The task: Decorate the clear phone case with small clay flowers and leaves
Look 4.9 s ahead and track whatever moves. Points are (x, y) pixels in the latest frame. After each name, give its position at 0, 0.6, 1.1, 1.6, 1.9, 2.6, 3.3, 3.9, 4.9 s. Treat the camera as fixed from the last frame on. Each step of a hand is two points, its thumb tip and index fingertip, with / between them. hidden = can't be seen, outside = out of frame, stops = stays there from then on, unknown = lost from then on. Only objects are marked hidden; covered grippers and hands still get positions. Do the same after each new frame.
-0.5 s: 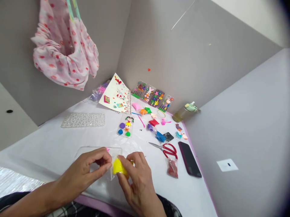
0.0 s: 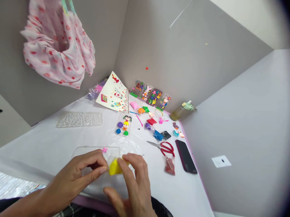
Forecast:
yellow clay in a clear bag: (115, 167) (112, 170) (115, 171) (115, 175) (118, 176) (115, 176) (121, 171) (131, 158) (129, 158)
left hand: (108, 165)/(100, 177) (116, 186)/(104, 197) (107, 185)/(99, 197) (105, 175)/(93, 184) (106, 170)/(104, 174) (104, 169)/(110, 171) (99, 159)/(96, 166) (104, 164)/(102, 163) (101, 153)/(100, 156)
right hand: (110, 181)/(116, 163) (114, 185)/(116, 195) (114, 190)/(118, 201) (109, 200)/(119, 185) (113, 182)/(114, 165) (113, 179)/(110, 164) (121, 175)/(118, 161) (129, 161)/(129, 150) (127, 161)/(126, 150)

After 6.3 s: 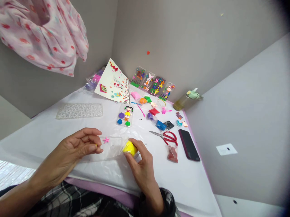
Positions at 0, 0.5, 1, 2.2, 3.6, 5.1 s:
left hand: (100, 143)/(99, 135) (95, 140)/(94, 145) (99, 139)/(97, 141) (106, 137)/(108, 137) (100, 137)/(107, 140) (116, 153)/(113, 149)
right hand: (128, 151)/(127, 141) (127, 151)/(127, 141) (127, 152)/(126, 141) (126, 152)/(125, 141) (125, 153)/(124, 142) (121, 153)/(124, 143)

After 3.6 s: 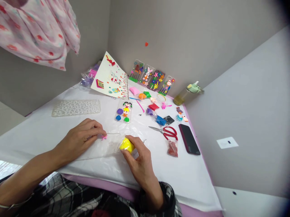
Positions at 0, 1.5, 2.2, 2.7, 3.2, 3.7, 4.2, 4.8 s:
yellow clay in a clear bag: (127, 145) (125, 147) (124, 151) (124, 153) (126, 151) (124, 153) (122, 153) (120, 155)
left hand: (98, 133)/(106, 136) (114, 150)/(111, 145) (118, 147)/(118, 149) (119, 148)/(117, 152) (119, 146)/(116, 152) (120, 149)/(117, 151) (118, 146)/(116, 152) (117, 148)/(118, 156)
right hand: (124, 149)/(123, 138) (120, 149)/(123, 140) (125, 150)/(122, 149) (127, 148)/(123, 152) (129, 145)/(126, 149) (126, 148)/(123, 153) (126, 148)/(123, 152) (124, 151)/(120, 156)

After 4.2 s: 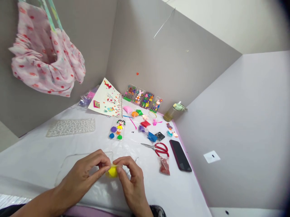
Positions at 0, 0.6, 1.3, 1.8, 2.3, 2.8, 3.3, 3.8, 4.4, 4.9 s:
yellow clay in a clear bag: (113, 172) (111, 174) (111, 171) (109, 176) (108, 178) (135, 154) (132, 151) stops
small pink clay flower: hidden hidden hidden hidden hidden (97, 155) (97, 155) (97, 155) (100, 158) (107, 166)
left hand: (110, 164)/(108, 171) (109, 166)/(109, 175) (107, 164)/(105, 173) (108, 166)/(105, 175) (107, 168)/(102, 178) (82, 176)/(89, 145) (93, 151)/(98, 152) (98, 150)/(97, 155) (96, 154)/(98, 158) (101, 163)/(104, 166)
right hand: (118, 166)/(114, 170) (116, 170)/(111, 175) (115, 167)/(114, 172) (113, 171)/(110, 172) (112, 172)/(109, 175) (140, 157)/(132, 152) (123, 162)/(116, 160) (124, 162)/(116, 162) (120, 162)/(117, 160) (108, 166)/(107, 167)

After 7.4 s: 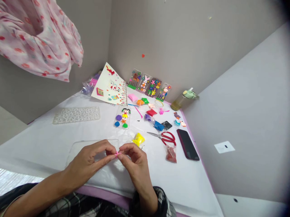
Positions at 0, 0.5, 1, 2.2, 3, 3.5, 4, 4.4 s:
left hand: (115, 154)/(115, 158) (114, 151)/(112, 156) (115, 152)/(114, 157) (115, 153)/(115, 157) (115, 151)/(113, 153) (114, 149)/(114, 149) (113, 150)/(113, 154) (114, 152)/(114, 154)
right hand: (115, 155)/(119, 151) (115, 157)/(120, 153) (115, 156)/(119, 155) (116, 155)/(117, 157) (113, 158)/(118, 158) (117, 155)/(116, 157) stops

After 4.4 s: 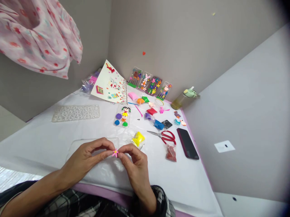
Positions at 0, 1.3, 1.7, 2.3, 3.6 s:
small pink clay flower: (115, 153) (121, 110) stops
left hand: (114, 151)/(114, 153) (120, 107)/(121, 110) (120, 108)/(120, 112) (119, 105)/(119, 109) (116, 105)/(111, 112)

